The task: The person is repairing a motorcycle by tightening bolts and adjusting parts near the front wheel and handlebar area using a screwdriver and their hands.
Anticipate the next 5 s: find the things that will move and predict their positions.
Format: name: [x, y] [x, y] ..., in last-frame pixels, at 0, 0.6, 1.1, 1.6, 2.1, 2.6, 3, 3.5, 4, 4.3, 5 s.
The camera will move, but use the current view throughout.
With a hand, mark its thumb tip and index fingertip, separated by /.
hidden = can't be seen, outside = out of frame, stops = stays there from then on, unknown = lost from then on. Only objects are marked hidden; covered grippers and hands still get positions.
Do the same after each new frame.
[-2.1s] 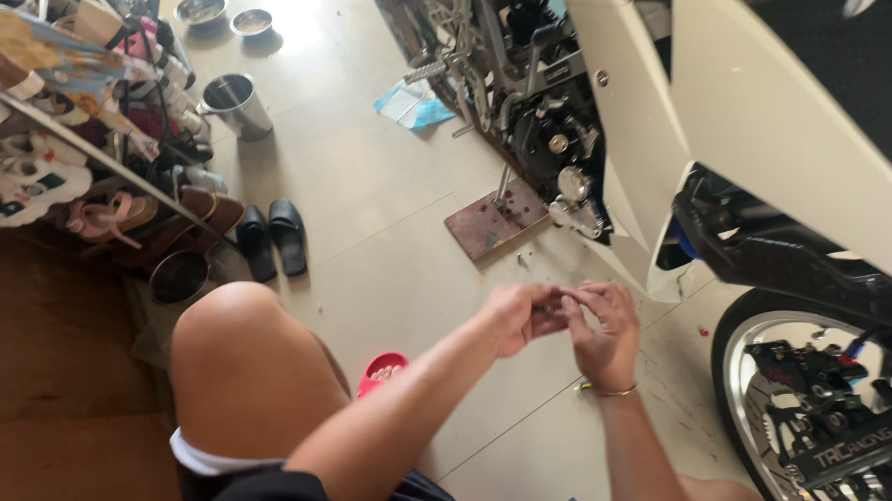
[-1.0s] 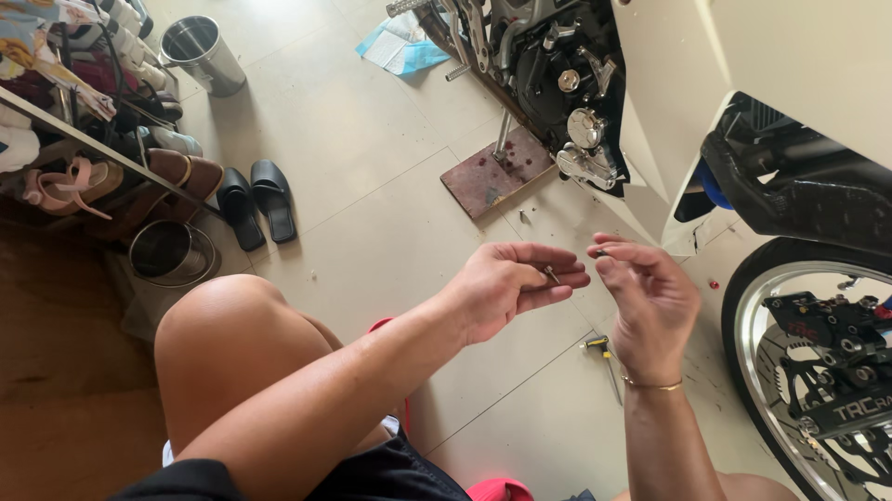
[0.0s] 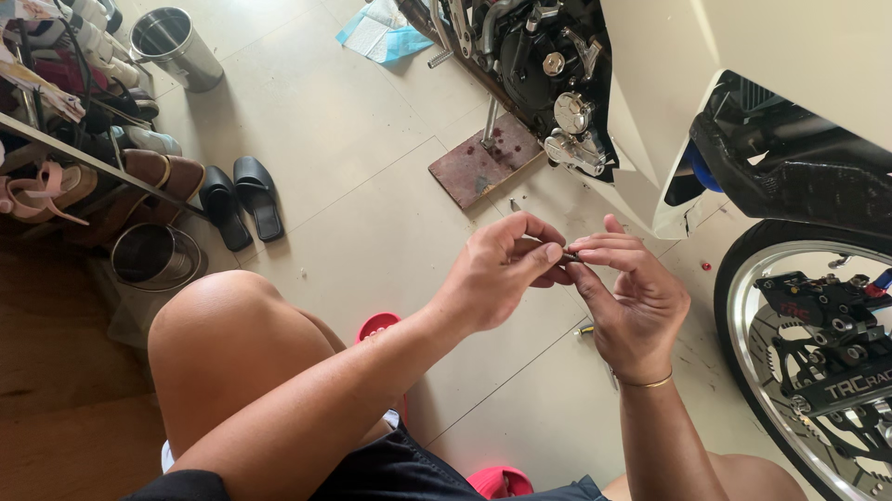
small silver bolt: [564, 256] [566, 261] [568, 259] [565, 264] [563, 268] [560, 266] [573, 256] [587, 245] [600, 235] [636, 229] [656, 233]
small dark washer: [574, 257] [575, 264] [576, 262] [572, 265] [571, 269] [568, 265] [583, 257] [605, 247] [629, 236] [660, 231] [685, 232]
left hand: [556, 244]/[558, 245] [556, 250]/[563, 250] [562, 262]/[565, 255] [558, 267]/[559, 262] [561, 271]/[559, 261] [555, 266]/[554, 266] [558, 268]/[551, 272] [554, 258]/[543, 269] [594, 229]/[588, 245] [630, 223]/[626, 239] [654, 221]/[648, 241]
right hand: [569, 265]/[583, 256] [565, 279]/[576, 256] [571, 270]/[582, 256] [566, 273]/[576, 256] [575, 275]/[579, 258] [575, 271]/[578, 254] [570, 270]/[576, 253] [567, 283]/[569, 258] [628, 247]/[634, 229] [652, 238]/[664, 220] [677, 240]/[693, 223]

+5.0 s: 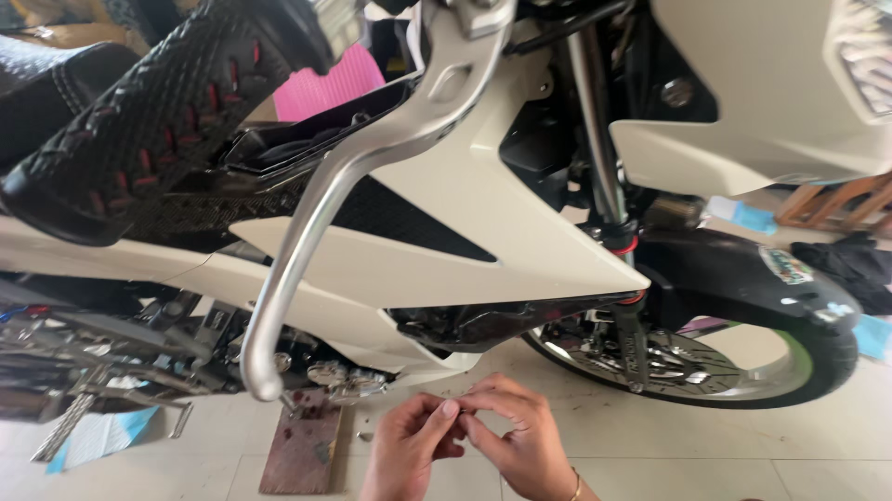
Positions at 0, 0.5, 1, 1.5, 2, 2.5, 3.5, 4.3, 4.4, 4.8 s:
small silver bolt: [457, 406] [445, 388] hidden hidden hidden hidden hidden hidden hidden hidden
small dark washer: [464, 411] [463, 388] [432, 397] [405, 396] [364, 430] [385, 439] [429, 449] stops
left hand: [447, 403]/[459, 414] [437, 397]/[442, 388] [284, 351]/[276, 329] [279, 150]/[285, 122] [307, 140]/[298, 128] [309, 138]/[304, 131] [332, 140]/[328, 115] [325, 147]/[310, 140] [321, 149]/[311, 129] [323, 139]/[303, 139]
right hand: [467, 419]/[462, 402] [465, 399]/[463, 383] [444, 405]/[436, 397] [418, 406]/[413, 397] [369, 444]/[365, 434] [387, 452]/[384, 441] [437, 462]/[429, 449] stops

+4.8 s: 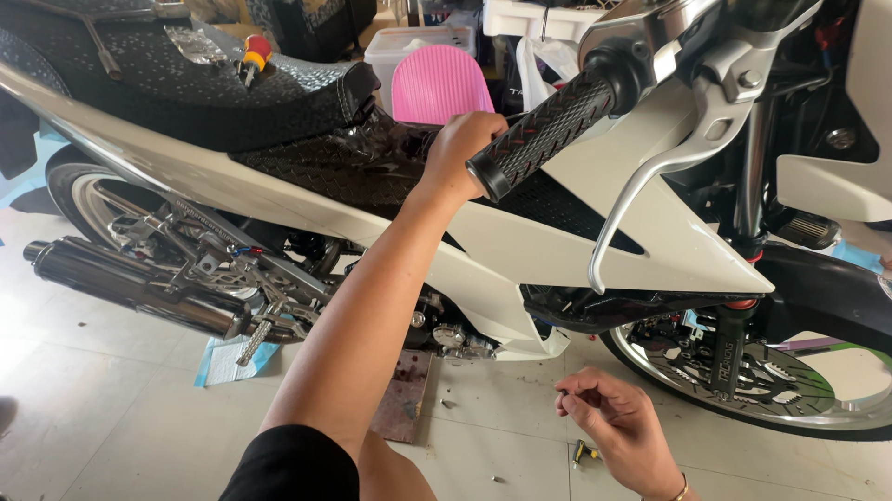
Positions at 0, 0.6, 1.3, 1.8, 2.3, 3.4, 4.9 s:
black and yellow T-handle wrench: [584, 451] [584, 451] [584, 451] [584, 451] [584, 451] [601, 453] [674, 466]
left hand: [519, 148]/[501, 147] [507, 143]/[496, 138] [518, 137]/[504, 137] [505, 160]/[503, 129] [508, 153]/[511, 123] [486, 206]/[469, 218] outside
right hand: [568, 404]/[560, 396] [572, 408]/[562, 401] [577, 417]/[567, 407] [581, 407]/[571, 396] [592, 375]/[579, 361] [587, 484]/[586, 485] [659, 492]/[664, 486]

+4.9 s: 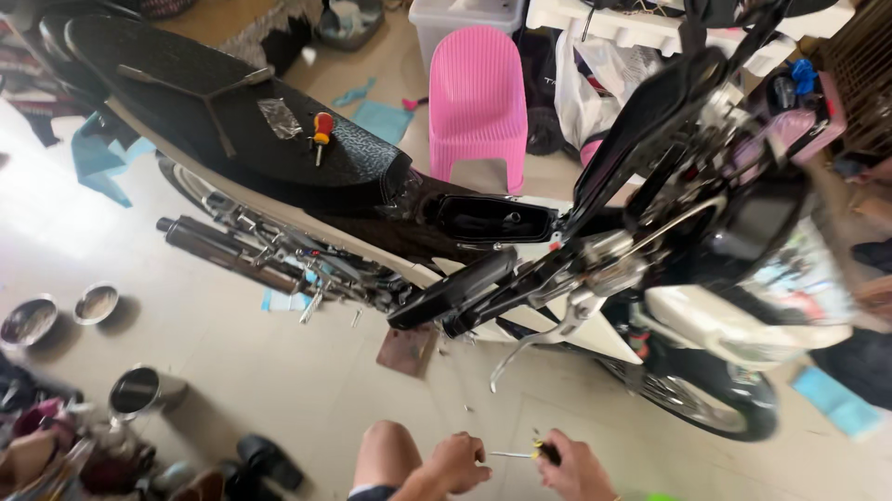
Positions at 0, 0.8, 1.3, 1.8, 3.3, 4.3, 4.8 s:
black and yellow T-handle wrench: [541, 451] [467, 159] [476, 187] [474, 191] [478, 207] stops
left hand: [490, 471]/[479, 461] [426, 285]/[428, 291] [475, 249]/[478, 249] [486, 250]/[488, 256] [492, 217]/[501, 218] [466, 234]/[463, 224] [474, 230]/[467, 224]
right hand: [538, 457]/[544, 453] [493, 167]/[485, 165] [495, 189]/[492, 193] [490, 189]/[488, 192] [467, 180]/[484, 184] [458, 188]/[487, 186] [461, 187]/[472, 188]

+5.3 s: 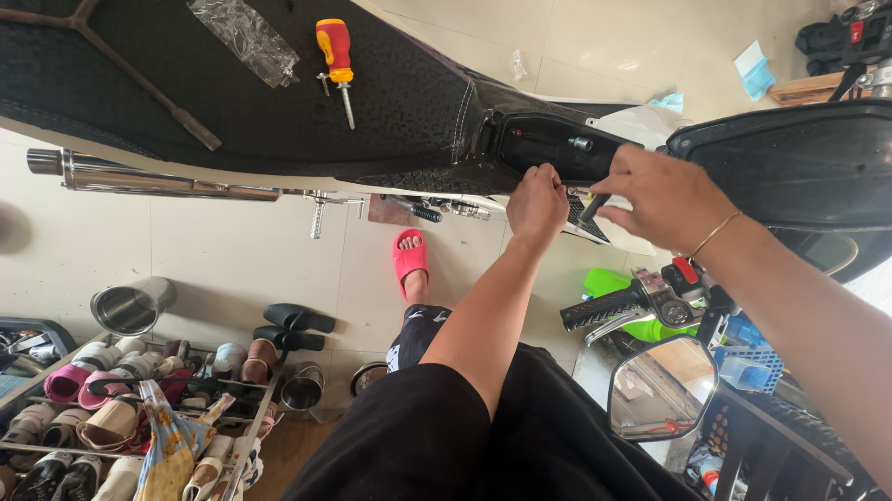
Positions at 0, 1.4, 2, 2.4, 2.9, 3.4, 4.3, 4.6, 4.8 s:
black and yellow T-handle wrench: [594, 202] [614, 183] [541, 147] [413, 231] [408, 240] [436, 237] [485, 284] [488, 268] [489, 249]
black hinged compartment lid: [789, 163] [795, 160] [704, 140] [558, 156] [556, 158] [572, 154] stops
left hand: [562, 189]/[555, 185] [625, 206]/[612, 185] [567, 143]/[545, 168] [428, 217]/[417, 239] [421, 232]/[414, 251] [451, 230]/[443, 243] [491, 280]/[493, 284] [495, 268]/[496, 267] [493, 248]/[498, 249]
right hand: [603, 210]/[598, 192] outside [735, 154]/[762, 115] [506, 157]/[504, 120] [525, 167]/[500, 84] [563, 203]/[551, 109] [603, 170]/[560, 94] [615, 160]/[570, 89] [625, 148]/[581, 88]

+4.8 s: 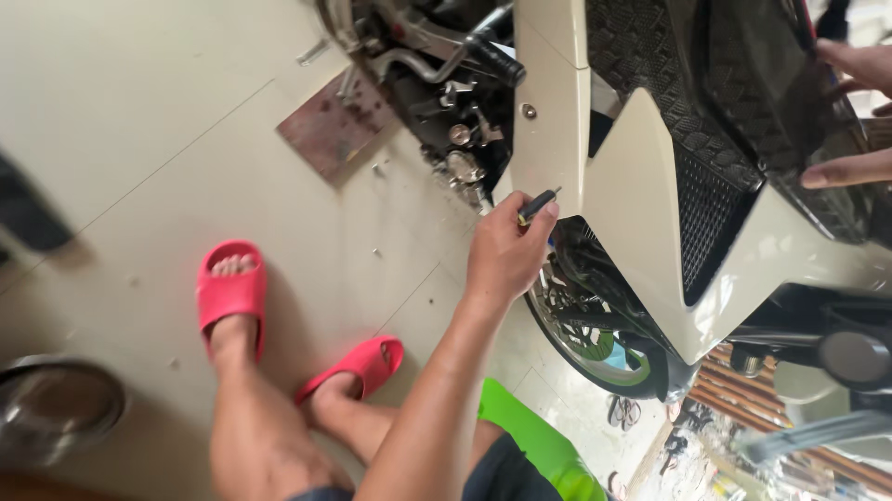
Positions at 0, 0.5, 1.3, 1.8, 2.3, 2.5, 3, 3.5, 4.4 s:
black and yellow T-handle wrench: [534, 210] [538, 198] [515, 347] [519, 341] [487, 358] [511, 350] [491, 314] [460, 281] [434, 267]
left hand: [553, 205]/[541, 222] [556, 194]/[549, 211] [544, 340]/[526, 364] [557, 334]/[537, 354] [522, 354]/[501, 379] [547, 347]/[519, 370] [529, 312]/[499, 341] [501, 276]/[464, 300] [472, 262]/[437, 285]
right hand: [791, 175]/[814, 45] [811, 153]/[846, 51] [799, 168]/[835, 41] [798, 171]/[832, 53] [801, 116]/[811, 69] [806, 111]/[788, 73] [814, 105]/[798, 63] [815, 95]/[797, 73] [818, 145]/[861, 38]

